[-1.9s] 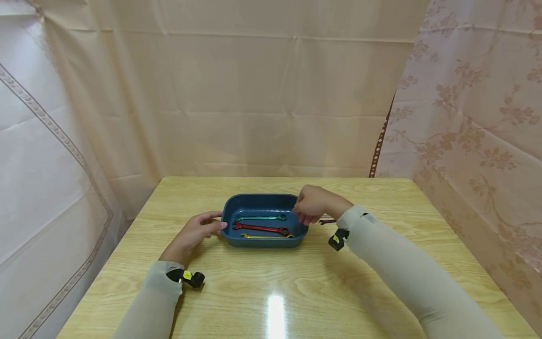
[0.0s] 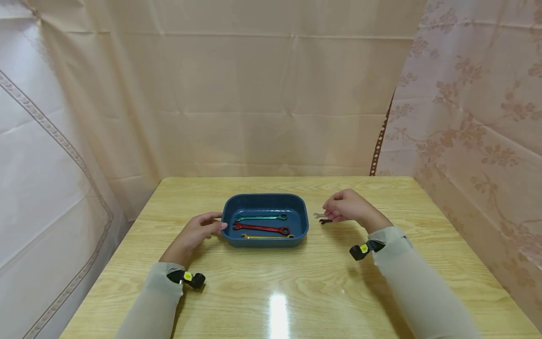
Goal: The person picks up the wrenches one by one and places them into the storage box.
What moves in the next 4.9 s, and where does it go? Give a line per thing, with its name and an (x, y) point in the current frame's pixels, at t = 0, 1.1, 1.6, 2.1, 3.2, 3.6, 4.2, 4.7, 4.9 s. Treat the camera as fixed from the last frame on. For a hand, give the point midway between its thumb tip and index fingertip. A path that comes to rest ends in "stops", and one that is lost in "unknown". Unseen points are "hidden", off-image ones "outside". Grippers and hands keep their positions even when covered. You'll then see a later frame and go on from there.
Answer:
purple wrench: (330, 221) (330, 221) (330, 221) (330, 221) (339, 217) stops
right hand: (326, 205) (342, 206) (353, 205) (359, 208) (357, 219) (357, 222) (359, 220) stops

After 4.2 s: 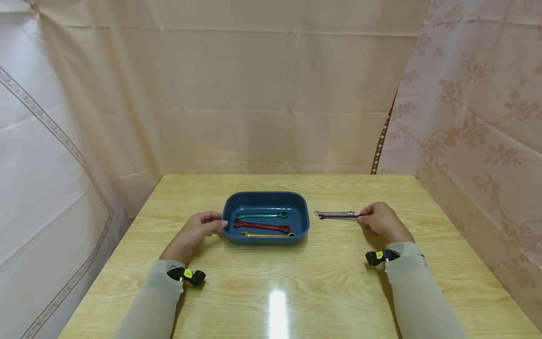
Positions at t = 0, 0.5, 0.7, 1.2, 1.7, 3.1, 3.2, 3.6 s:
purple wrench: (340, 217) (342, 217) (343, 218) (343, 218) (344, 218) (341, 207) (341, 205) (338, 205)
right hand: (359, 219) (361, 216) (362, 218) (362, 222) (365, 217) (362, 205) stops

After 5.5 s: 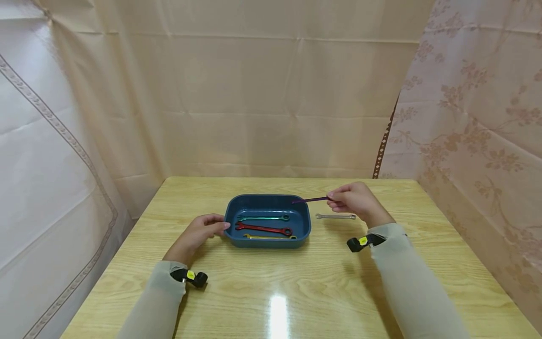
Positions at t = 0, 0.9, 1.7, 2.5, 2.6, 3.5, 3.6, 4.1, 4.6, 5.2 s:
purple wrench: (313, 200) (294, 201) (280, 213) (269, 219) (268, 220) stops
right hand: (329, 195) (308, 195) (292, 204) (287, 211) (286, 211) (283, 211) (284, 210) (295, 200) (307, 197) (321, 196)

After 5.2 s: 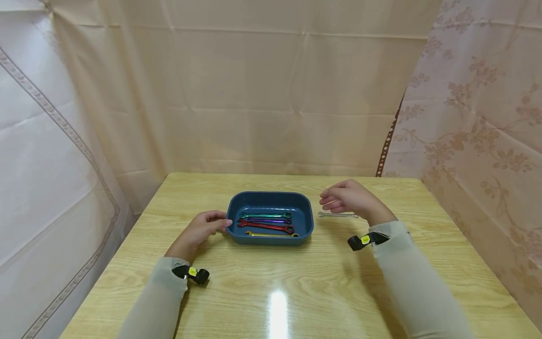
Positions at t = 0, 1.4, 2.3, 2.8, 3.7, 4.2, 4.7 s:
right hand: (324, 194) (349, 194) (360, 199) (357, 207) (356, 215) stops

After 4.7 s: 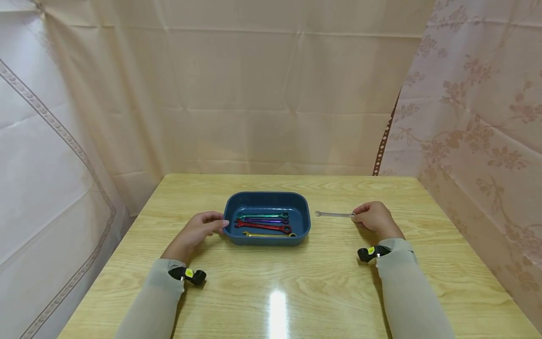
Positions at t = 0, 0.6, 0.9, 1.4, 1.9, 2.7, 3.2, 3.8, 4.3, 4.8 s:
right hand: (354, 216) (354, 218) (354, 218) (353, 218) (353, 216) (354, 210) (356, 208) (356, 206) (356, 204) (354, 201)

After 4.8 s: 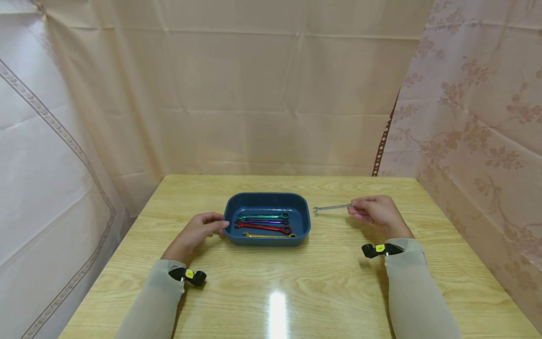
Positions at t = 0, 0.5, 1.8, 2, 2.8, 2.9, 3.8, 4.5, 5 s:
silver wrench: (334, 207) (329, 204) (329, 196) (328, 196) (320, 197) (316, 196) (303, 195) (292, 197) (286, 199)
right hand: (354, 201) (350, 199) (351, 192) (351, 190) (340, 191) (337, 191) (321, 189) (309, 191) (302, 190)

